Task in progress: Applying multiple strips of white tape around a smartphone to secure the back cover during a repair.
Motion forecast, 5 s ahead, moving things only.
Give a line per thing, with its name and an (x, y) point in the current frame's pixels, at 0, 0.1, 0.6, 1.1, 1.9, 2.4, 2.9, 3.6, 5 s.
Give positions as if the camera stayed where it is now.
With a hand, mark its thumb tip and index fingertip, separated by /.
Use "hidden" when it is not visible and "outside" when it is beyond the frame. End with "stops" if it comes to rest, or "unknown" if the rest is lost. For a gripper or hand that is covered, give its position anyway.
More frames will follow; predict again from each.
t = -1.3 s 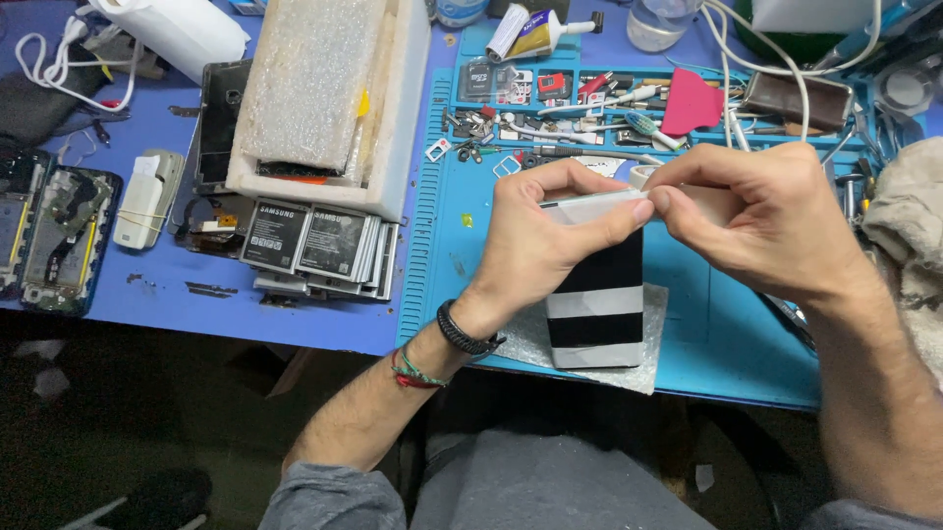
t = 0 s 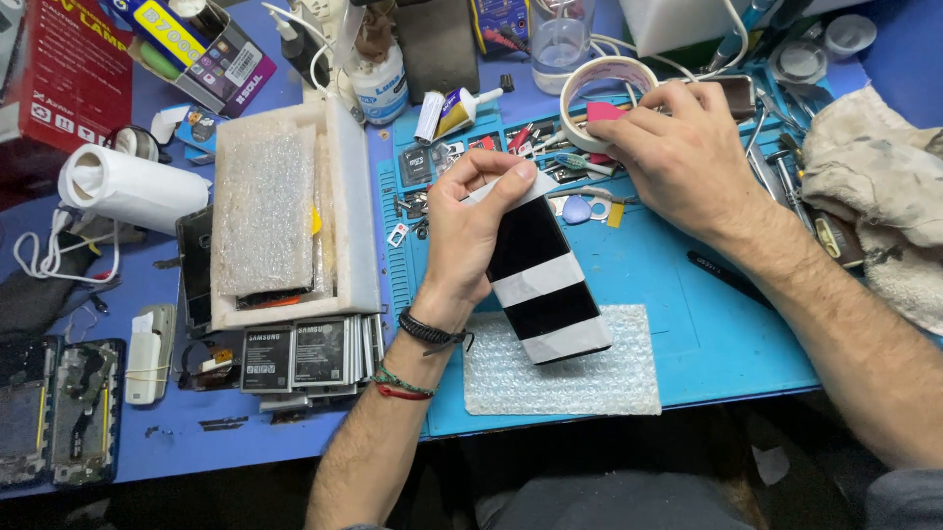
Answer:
smartphone with white tape strips: (538, 268) (537, 269) (553, 268) (563, 274) (547, 284) (539, 275) (548, 307) (562, 302) (524, 282)
roll of white tape: (609, 103) (606, 105) (604, 103) (604, 103) outside hidden hidden hidden hidden
left hand: (529, 168)/(522, 170) (533, 170)/(526, 171) (525, 164)/(521, 178) (544, 164)/(533, 135) (525, 168)/(525, 153) (511, 159)/(511, 153) (553, 196)/(559, 196) (536, 213)/(543, 225) (483, 199)/(491, 226)
right hand: (602, 141)/(594, 122) (602, 136)/(598, 115) (556, 210)/(549, 167) (611, 146)/(545, 165) outside unknown

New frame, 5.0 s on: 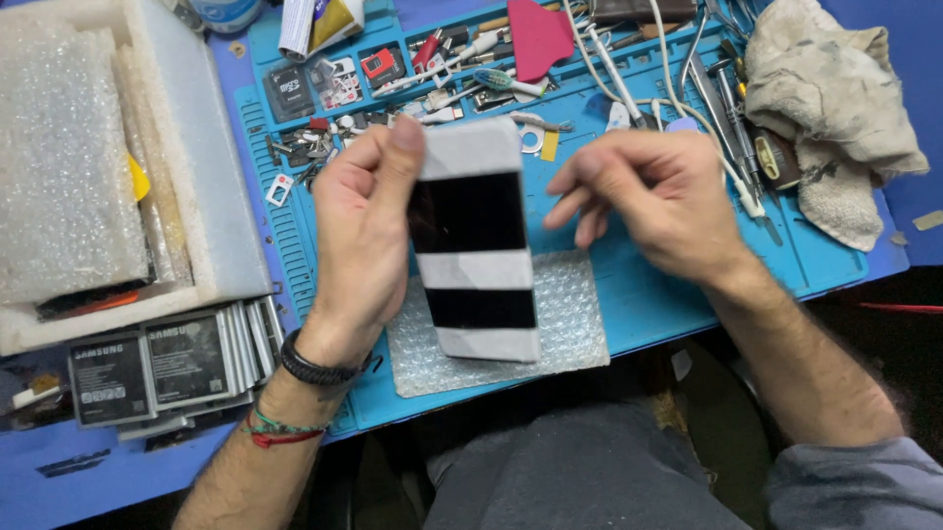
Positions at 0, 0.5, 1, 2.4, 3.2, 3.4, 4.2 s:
smartphone with white tape strips: (471, 243) (420, 238) (459, 272) (468, 268) (428, 239) (417, 237) (416, 220)
beige cloth rag: (828, 106) (852, 98) hidden (718, 64) (718, 64) (718, 64) hidden
left hand: (404, 132)/(419, 170) (359, 115)/(406, 98) (454, 159)/(460, 158) (488, 177)/(465, 166) (459, 238)/(405, 225) (391, 219)/(395, 217) (395, 226)/(418, 210)
right hand: (586, 157)/(563, 183) (906, 125)/(904, 72) unknown

